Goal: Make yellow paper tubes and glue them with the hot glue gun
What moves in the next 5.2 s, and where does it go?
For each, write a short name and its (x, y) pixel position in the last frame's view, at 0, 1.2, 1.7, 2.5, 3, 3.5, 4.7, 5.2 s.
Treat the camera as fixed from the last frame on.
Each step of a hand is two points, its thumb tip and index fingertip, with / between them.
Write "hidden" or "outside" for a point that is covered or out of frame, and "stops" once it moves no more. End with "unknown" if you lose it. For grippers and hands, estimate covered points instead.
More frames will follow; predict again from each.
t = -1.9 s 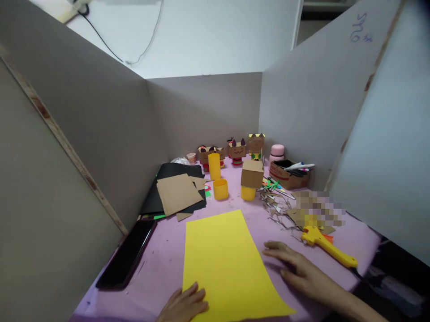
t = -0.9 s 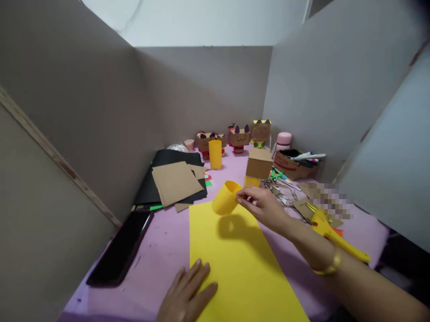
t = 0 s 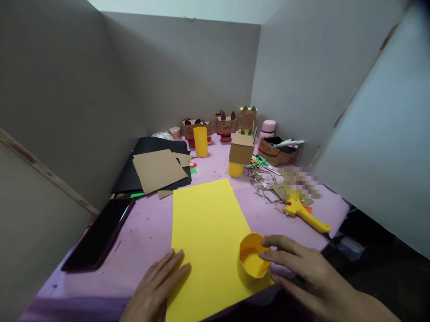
short yellow paper tube: (254, 259) (254, 260) (271, 220) (275, 216) stops
yellow paper sheet: (211, 240) (211, 240) (211, 240) (210, 232) (209, 224) stops
left hand: (163, 286)/(186, 267) (239, 309)/(231, 255) (245, 312)/(241, 257) (188, 307)/(219, 259) (179, 275)/(181, 260) unknown
right hand: (281, 272)/(260, 260) (266, 284)/(258, 277) (287, 239)/(278, 234) (266, 255)/(247, 252) (252, 241)/(253, 250) (250, 237)/(251, 246) (239, 250)/(235, 238) (237, 289)/(237, 245)

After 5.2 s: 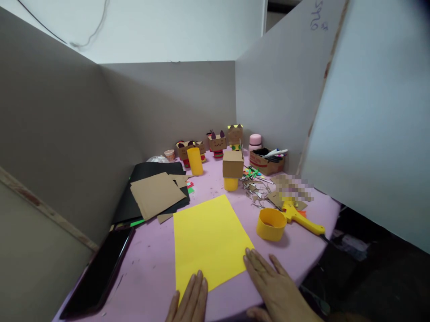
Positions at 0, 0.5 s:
right hand: (248, 309)/(243, 261) (275, 244)/(276, 222)

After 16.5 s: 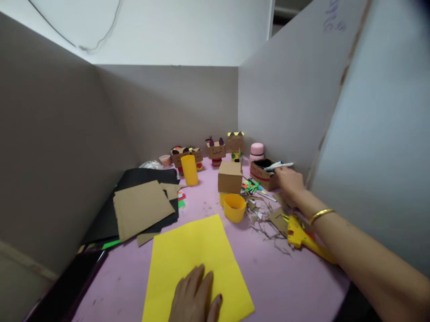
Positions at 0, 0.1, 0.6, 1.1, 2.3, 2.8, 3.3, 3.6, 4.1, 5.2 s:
yellow paper sheet: (195, 268) (195, 268) (195, 268) (195, 281) (198, 309) (199, 302) (200, 296) (200, 293) (200, 292) (203, 294)
black-handled scissors: hidden hidden (310, 321) outside (316, 321) (304, 316) outside outside outside (282, 315)
left hand: (217, 298)/(209, 276) (217, 298)/(211, 277) (217, 301)/(216, 282) (218, 303)/(220, 281) outside unknown
right hand: (273, 177)/(275, 171) (281, 176)/(283, 173) outside/(315, 295) outside outside/(305, 321) outside/(293, 302) outside/(302, 313) outside outside (301, 321)/(292, 316)

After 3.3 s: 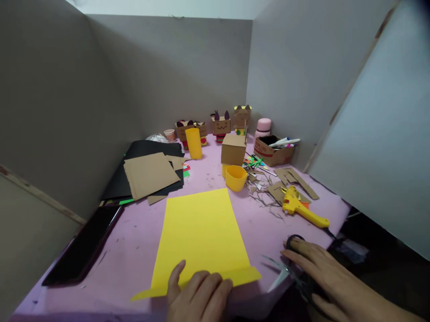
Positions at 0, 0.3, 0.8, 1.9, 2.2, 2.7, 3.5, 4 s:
black-handled scissors: (288, 270) (273, 269) (269, 269) (267, 256) (275, 250) stops
right hand: (318, 288)/(283, 256) (305, 288)/(268, 262) (297, 278)/(263, 264) (281, 261)/(274, 258) (291, 255)/(279, 253) (284, 256)/(273, 254) stops

